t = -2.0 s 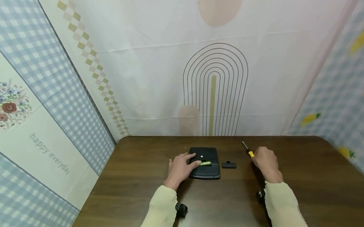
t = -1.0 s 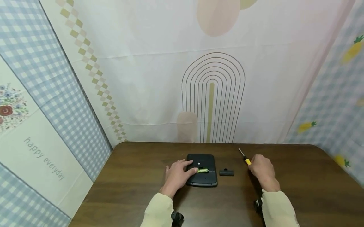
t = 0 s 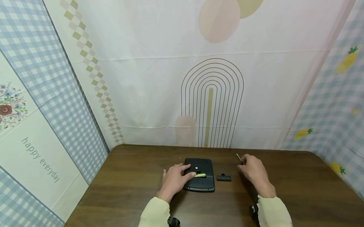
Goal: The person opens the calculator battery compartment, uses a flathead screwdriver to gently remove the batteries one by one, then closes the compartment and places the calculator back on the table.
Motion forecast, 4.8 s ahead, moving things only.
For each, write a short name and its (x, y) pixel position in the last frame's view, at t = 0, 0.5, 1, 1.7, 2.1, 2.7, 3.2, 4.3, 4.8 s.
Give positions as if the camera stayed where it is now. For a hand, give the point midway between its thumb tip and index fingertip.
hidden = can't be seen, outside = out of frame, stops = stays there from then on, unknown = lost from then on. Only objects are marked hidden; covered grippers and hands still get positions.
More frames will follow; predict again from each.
right hand: (242, 164) (230, 163) (213, 163) (203, 169) (199, 173) (199, 176) stops

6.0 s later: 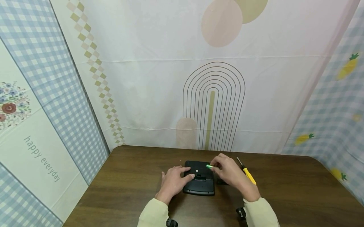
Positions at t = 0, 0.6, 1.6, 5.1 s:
green battery: (210, 166) (213, 163) (216, 166) (221, 169)
right hand: (212, 169) (215, 165) (218, 167) (224, 179)

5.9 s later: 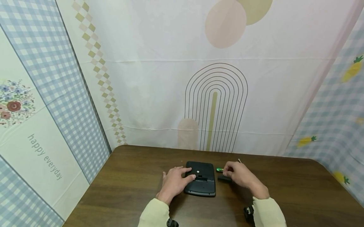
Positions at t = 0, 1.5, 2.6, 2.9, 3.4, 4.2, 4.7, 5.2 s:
black battery cover: (225, 179) (209, 175) (199, 178) stops
right hand: (225, 174) (211, 170) (201, 175) (201, 175) (201, 175) (202, 175) (203, 175) (206, 174)

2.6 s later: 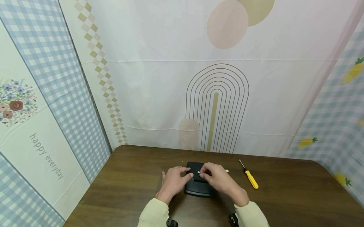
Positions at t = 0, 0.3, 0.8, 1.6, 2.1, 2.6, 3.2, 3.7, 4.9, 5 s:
right hand: (202, 175) (202, 175) (201, 175) (203, 175) (203, 175) (206, 175) (212, 175) (212, 173) (214, 166) (214, 166)

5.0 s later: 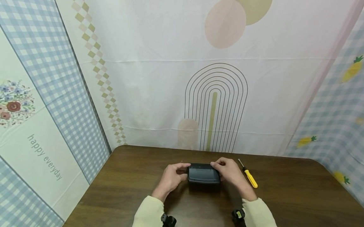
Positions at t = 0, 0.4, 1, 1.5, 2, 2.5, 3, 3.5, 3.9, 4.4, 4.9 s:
black calculator: (204, 173) (203, 170) (201, 164) (200, 164) (198, 166) (198, 166) (197, 167) (198, 169) (197, 171) (198, 175) (197, 178)
left hand: (191, 171) (191, 167) (189, 162) (188, 160) (187, 159) (186, 158) (185, 158) (185, 160) (185, 164) (186, 167) (185, 171)
right hand: (214, 165) (217, 163) (216, 162) (215, 160) (215, 160) (214, 161) (214, 161) (214, 163) (213, 166) (213, 170) (212, 174)

